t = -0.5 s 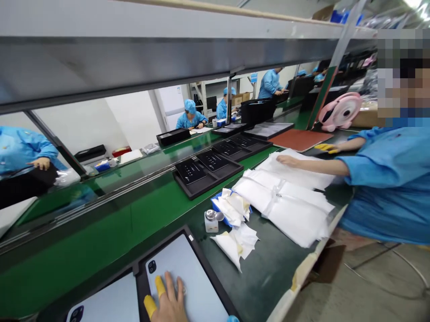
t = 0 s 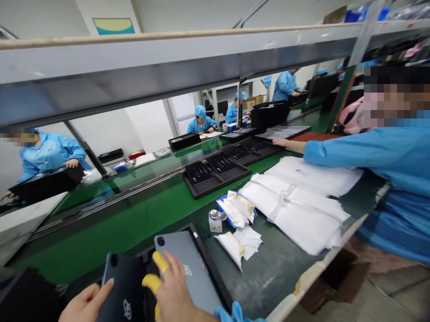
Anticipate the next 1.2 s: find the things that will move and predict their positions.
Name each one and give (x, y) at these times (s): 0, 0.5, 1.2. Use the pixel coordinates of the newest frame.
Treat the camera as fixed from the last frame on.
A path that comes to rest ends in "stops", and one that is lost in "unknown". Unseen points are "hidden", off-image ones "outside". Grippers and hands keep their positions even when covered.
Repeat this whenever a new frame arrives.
blue-gray tablet: (125, 294) (128, 302) (123, 280)
blue-gray tablet: (199, 271) (209, 258) (169, 256)

